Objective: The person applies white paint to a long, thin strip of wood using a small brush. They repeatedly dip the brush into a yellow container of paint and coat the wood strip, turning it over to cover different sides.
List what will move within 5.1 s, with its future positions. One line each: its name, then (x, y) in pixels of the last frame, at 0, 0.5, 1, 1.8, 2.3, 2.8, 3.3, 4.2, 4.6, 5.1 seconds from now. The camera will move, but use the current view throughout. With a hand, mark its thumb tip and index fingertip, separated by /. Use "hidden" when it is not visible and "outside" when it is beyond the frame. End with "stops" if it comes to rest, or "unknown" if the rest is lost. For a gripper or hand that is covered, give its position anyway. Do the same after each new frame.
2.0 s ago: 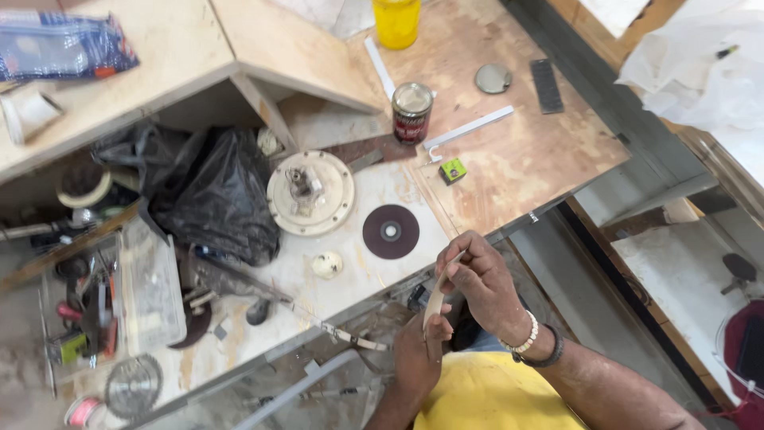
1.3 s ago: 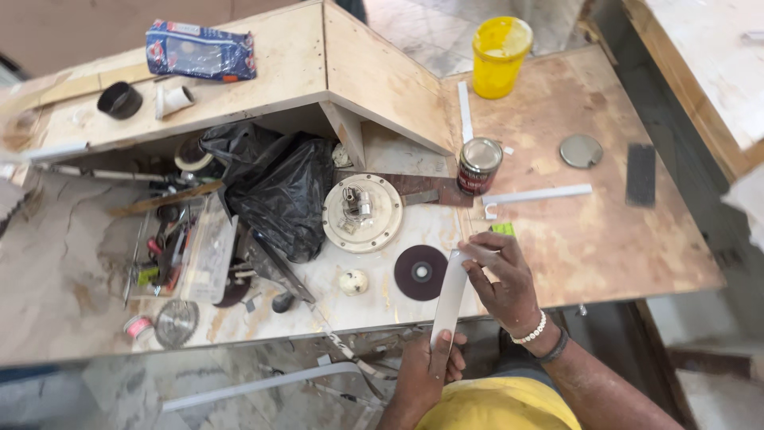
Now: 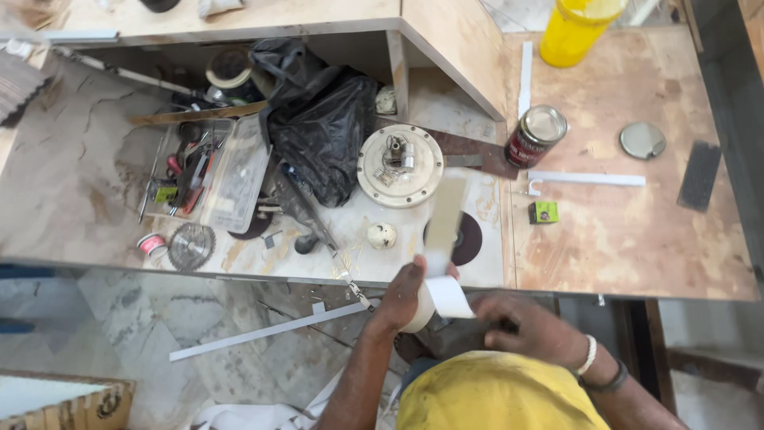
long metallic laminate strip: (442, 233) (527, 260) (589, 236) (495, 213) (560, 169) (447, 201) (457, 206) (464, 224) (492, 185) (485, 201)
white backing paper strip: (448, 297) (506, 321) (624, 281) (506, 333) (503, 320) (476, 314) (464, 368) (408, 358) (445, 322) (447, 310)
left hand: (417, 257)/(451, 276) (515, 326)/(489, 303) (540, 347)/(506, 326) (454, 291)/(490, 286) (503, 240)/(535, 268) (426, 255)/(447, 240) (453, 363)/(437, 366) (452, 366)/(375, 343) (468, 317)/(438, 303) (451, 337)/(422, 319)
right hand: (486, 343)/(480, 324) (522, 260)/(515, 269) (635, 194)/(597, 212) (544, 362)/(546, 361) (542, 315)/(519, 274) (486, 280)/(450, 290) (426, 300)/(419, 316) (455, 181)/(456, 206) (455, 293)/(446, 276) (445, 257)/(445, 254)

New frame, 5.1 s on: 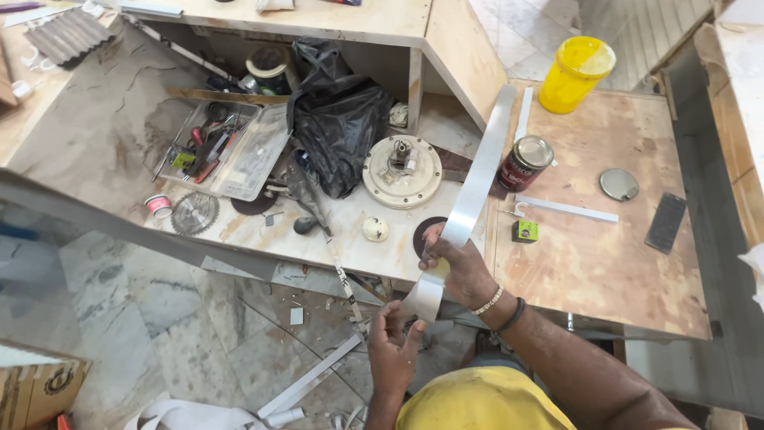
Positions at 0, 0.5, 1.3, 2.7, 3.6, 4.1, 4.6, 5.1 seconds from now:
long metallic laminate strip: (473, 197) (490, 162) (438, 155) (419, 152) (416, 191) (433, 165) (429, 194) (416, 249)
white backing paper strip: (424, 299) (439, 291) (441, 364) (427, 316) (364, 411) (403, 387) (418, 416) (404, 382)
left hand: (424, 323)/(399, 304) (447, 315)/(437, 320) (450, 343)/(384, 327) (423, 349)/(414, 336) (404, 348)/(355, 331) (457, 283)/(421, 271) (442, 280)/(415, 270) (418, 375)/(390, 367)
right hand: (430, 241)/(431, 241) (469, 189)/(460, 187) outside/(400, 6) (411, 210)/(404, 203) (411, 88)/(404, 103) (417, 77)/(407, 81) (455, 308)/(399, 275) (405, 277)/(407, 297)

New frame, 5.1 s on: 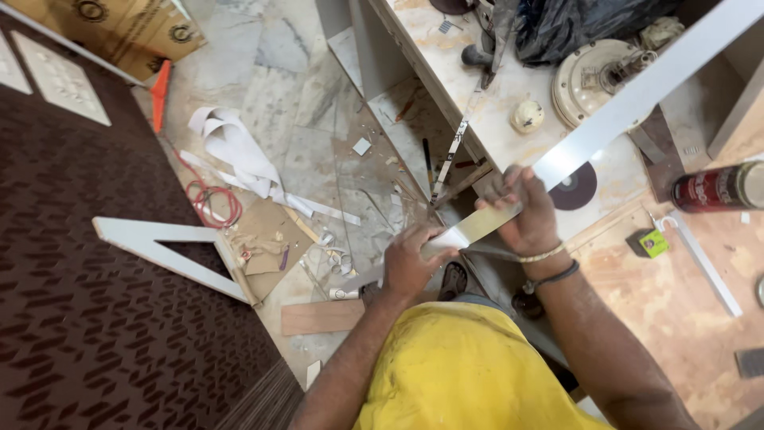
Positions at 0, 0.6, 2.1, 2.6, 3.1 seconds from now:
long metallic laminate strip: (567, 155) (516, 179) (501, 198) (448, 208) (430, 235)
white backing paper strip: (444, 242) (283, 293) (366, 296) (327, 277) (267, 292)
left hand: (459, 248)/(443, 224) (228, 344)/(218, 342) (384, 313)/(375, 275) (319, 312)/(305, 270) (217, 293)/(222, 283)
right hand: (530, 171)/(512, 188) (664, 85)/(628, 112) (439, 250)/(428, 249) (444, 200)/(428, 220) (464, 191)/(449, 211)

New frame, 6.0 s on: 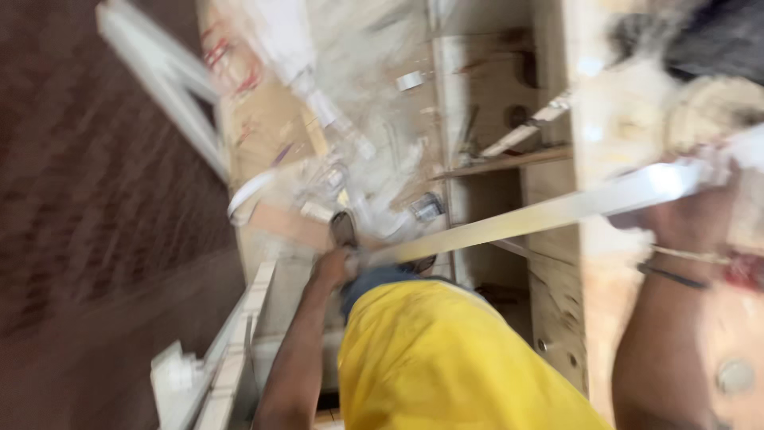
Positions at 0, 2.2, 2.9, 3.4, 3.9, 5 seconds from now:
long metallic laminate strip: (561, 211) (629, 71) (755, 46) (736, 15) (747, 39) outside
left hand: (363, 270)/(355, 252) (494, 15)/(498, 2) outside/(710, 77) (645, 29)/(625, 74) (657, 67)/(609, 118) outside
right hand: (729, 169)/(713, 174) outside (565, 33)/(562, 38) outside outside (606, 282)/(586, 288)

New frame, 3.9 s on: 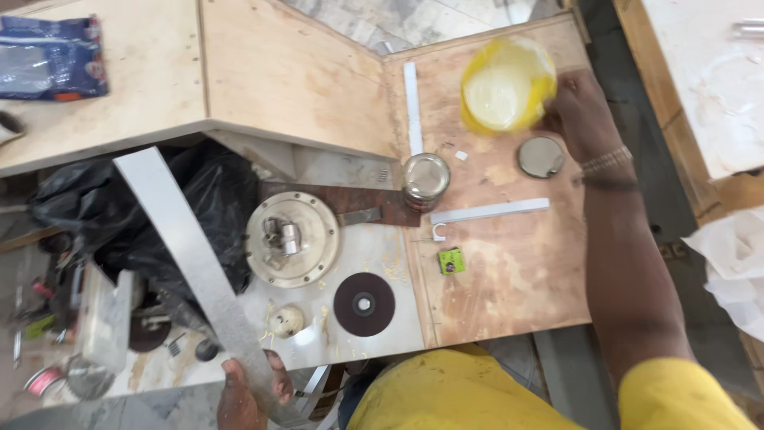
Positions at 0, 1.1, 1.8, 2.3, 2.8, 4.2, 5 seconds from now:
long metallic laminate strip: (197, 269) (109, 424) (200, 365) (351, 383) (414, 417) (447, 425) outside
yellow plastic container: (507, 86) hidden hidden hidden hidden hidden (526, 309)
left hand: (221, 362)/(277, 362) outside outside outside outside outside outside
right hand: (552, 95)/(552, 87) (440, 376)/(451, 385) outside outside outside outside outside

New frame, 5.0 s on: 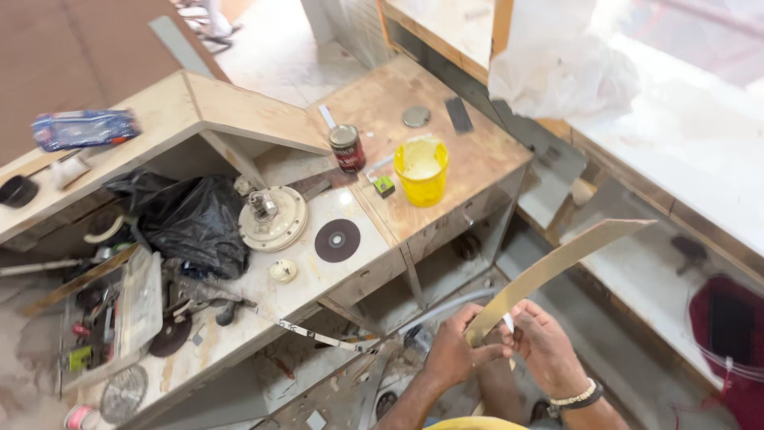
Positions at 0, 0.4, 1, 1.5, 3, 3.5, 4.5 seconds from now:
long metallic laminate strip: (537, 272) (469, 243) (332, 211) (334, 228) (387, 249) (399, 239) (430, 210)
narrow white printed edging strip: (507, 322) (480, 313) (431, 301) (521, 258) (478, 230) (490, 229) hidden
left hand: (509, 353)/(494, 323) (474, 323)/(466, 318) (367, 279)/(370, 291) (383, 308)/(379, 312) (407, 314)/(404, 316) (417, 308)/(413, 298) (434, 295)/(431, 287)
right hand: (519, 311)/(511, 316) (487, 302)/(483, 312) (465, 333)/(462, 317) (455, 282)/(444, 261) (418, 305)/(424, 301) (436, 288)/(443, 280) (476, 262)/(474, 266)

